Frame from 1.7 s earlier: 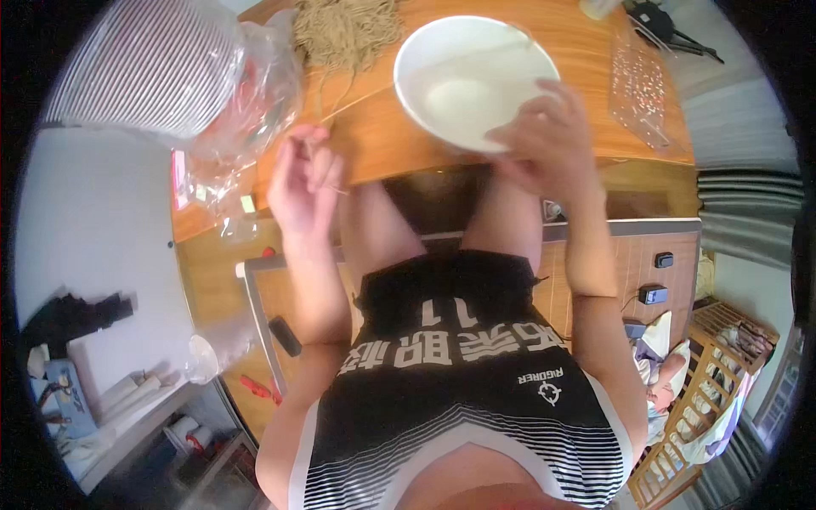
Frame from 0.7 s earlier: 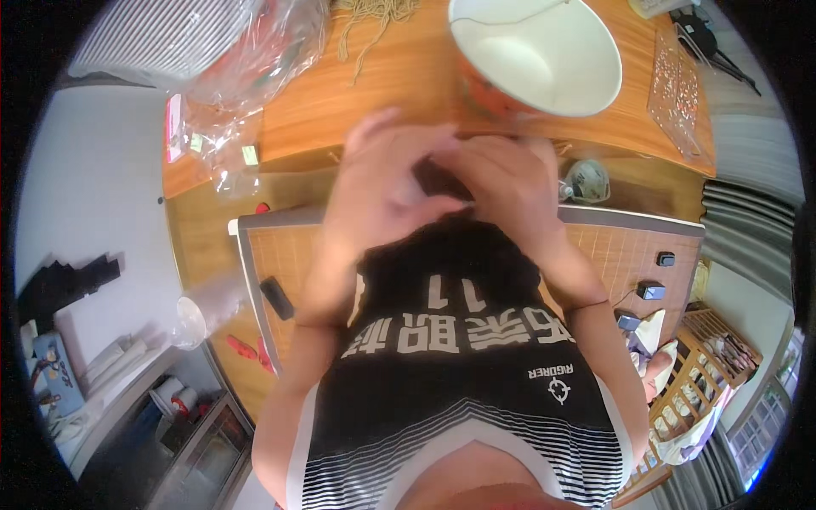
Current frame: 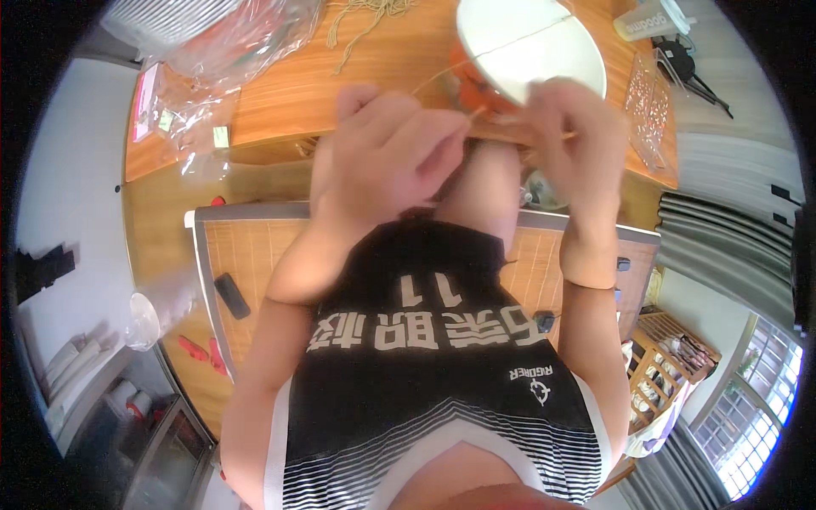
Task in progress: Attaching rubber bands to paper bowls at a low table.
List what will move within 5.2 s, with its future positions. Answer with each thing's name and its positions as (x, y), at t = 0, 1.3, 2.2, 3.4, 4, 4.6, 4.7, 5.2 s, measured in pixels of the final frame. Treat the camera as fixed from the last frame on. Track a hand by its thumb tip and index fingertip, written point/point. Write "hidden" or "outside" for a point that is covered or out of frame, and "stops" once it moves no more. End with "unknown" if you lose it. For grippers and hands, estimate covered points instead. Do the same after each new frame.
piece of jute twine: (459, 62) (493, 48) (492, 47) (461, 71) (446, 55) (447, 52) (450, 52) (465, 60)
left hand: (463, 129)/(462, 127) (471, 111)/(472, 108) (477, 103)/(478, 95) (454, 90)/(453, 81) (445, 64)/(440, 62) (457, 83)/(451, 80) (460, 86)/(452, 83) (460, 91)/(458, 83)
right hand: (520, 95)/(528, 101) (510, 86)/(496, 74) (509, 87)/(499, 78) (455, 132)/(450, 111) (466, 86)/(441, 72) (459, 96)/(462, 82) (465, 98)/(471, 85) (503, 102)/(509, 89)

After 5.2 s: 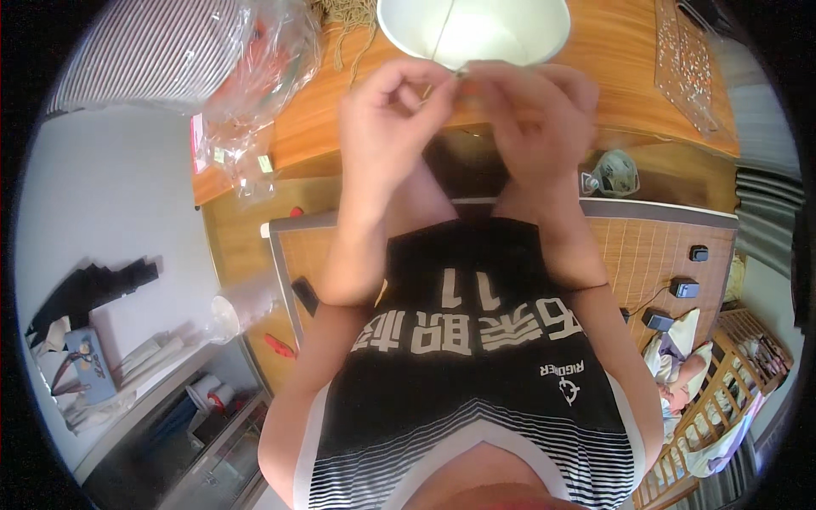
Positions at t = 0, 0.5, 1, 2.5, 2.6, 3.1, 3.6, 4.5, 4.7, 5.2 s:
orange and white paper bowl: (473, 28) (473, 28) (473, 28) (455, 25) (453, 26) (455, 30) (438, 31) (435, 25) (471, 32) hidden
piece of jute twine: (436, 54) (428, 50) (431, 50) (413, 33) (412, 34) (411, 27) (399, 26) (381, 31) (434, 30) hidden
left hand: (448, 85)/(443, 78) (453, 87)/(448, 75) (449, 102)/(446, 89) (437, 90)/(443, 68) (438, 91)/(445, 68) (415, 67)/(414, 59) (404, 69)/(400, 63) (382, 56)/(375, 52) (366, 58)/(342, 64) (387, 41)/outside
right hand: (490, 84)/(484, 69) (470, 93)/(460, 84) (479, 92)/(474, 82) (482, 69)/(472, 65) (480, 71)/(470, 65) (457, 84)/(450, 66) (437, 83)/(430, 70) (462, 87)/(442, 79) (524, 99)/(492, 75) unknown

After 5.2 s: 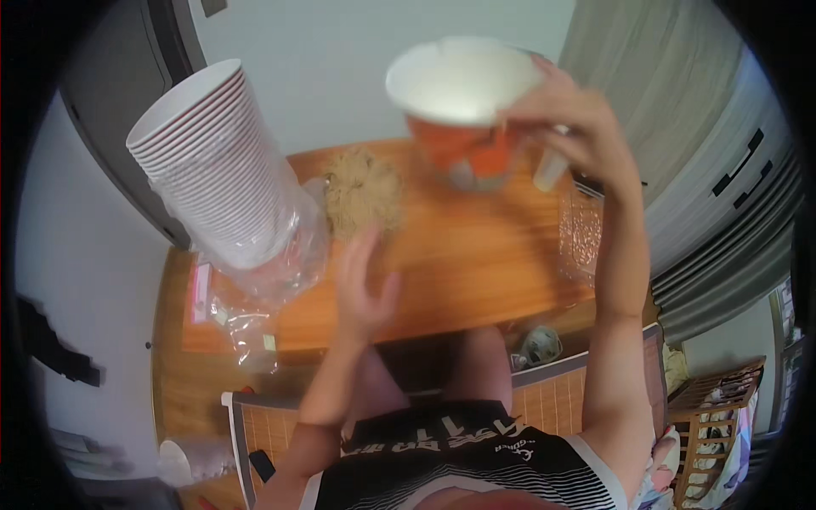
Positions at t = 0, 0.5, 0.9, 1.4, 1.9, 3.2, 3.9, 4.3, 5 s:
orange and white paper bowl: (465, 108) (482, 33) (473, 56) (477, 62) (477, 62) hidden hidden hidden hidden
orange and white paper bowl: (186, 105) (186, 105) (186, 105) (186, 105) (193, 84) (463, 271) (457, 259) (452, 264) (451, 282)
piece of jute twine: hidden hidden hidden hidden hidden hidden hidden (344, 243) (358, 367)
left hand: (391, 276)/(382, 241) (407, 320)/(407, 301) (410, 323)/(414, 310) (267, 254)/(255, 240) (180, 93)/(178, 106) (466, 338)/(465, 330) (343, 252)/(336, 246) (340, 250)/(336, 248) (351, 371)/(357, 369)
right hand: (525, 123)/(501, 108) (495, 18)/(486, 8) (478, 64)/(467, 57) (483, 150)/(481, 136) (468, 195)/(463, 190) (466, 327)/(481, 267) (458, 313)/(490, 266) (463, 323)/(511, 256) (425, 391)/(431, 343)

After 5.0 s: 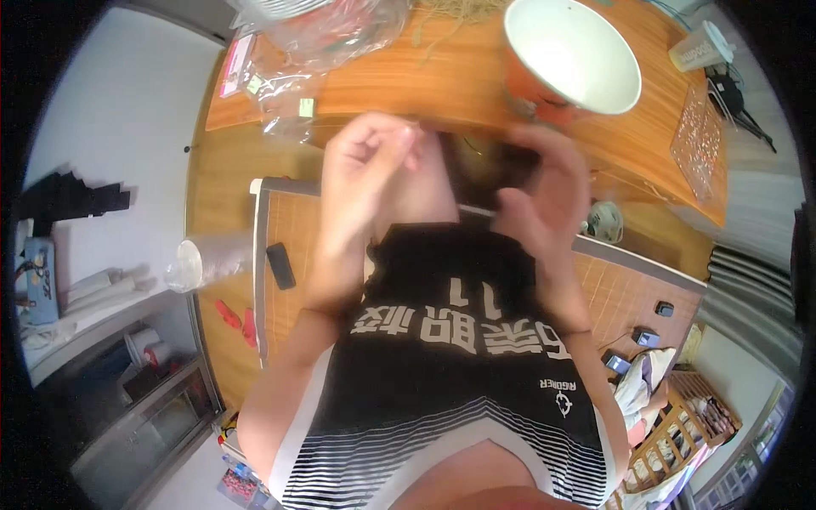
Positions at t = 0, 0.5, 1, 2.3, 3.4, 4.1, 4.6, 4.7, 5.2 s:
orange and white paper bowl: (567, 61) (567, 61) (567, 61) (568, 76) (555, 74) (559, 60) (569, 76) stops
piece of jute twine: (414, 130) (440, 179) (447, 163) (501, 135) (510, 100) (528, 89) (520, 95) (514, 101) (505, 85)
left hand: (403, 131)/(412, 134) (423, 193)/(426, 194) (374, 173)/(377, 170) (491, 141)/(491, 132) (504, 104)/(499, 96) (521, 104)/(516, 91) (514, 88)/(520, 85) (518, 89)/(523, 89) (493, 85)/(500, 86)
right hand: (496, 188)/(526, 126) (454, 195)/(449, 172) (518, 173)/(519, 162) (583, 111)/(587, 79) (544, 103)/(539, 72) (552, 81)/(548, 74) (523, 118)/(526, 118) (518, 125)/(519, 125) (494, 126)/(475, 113)

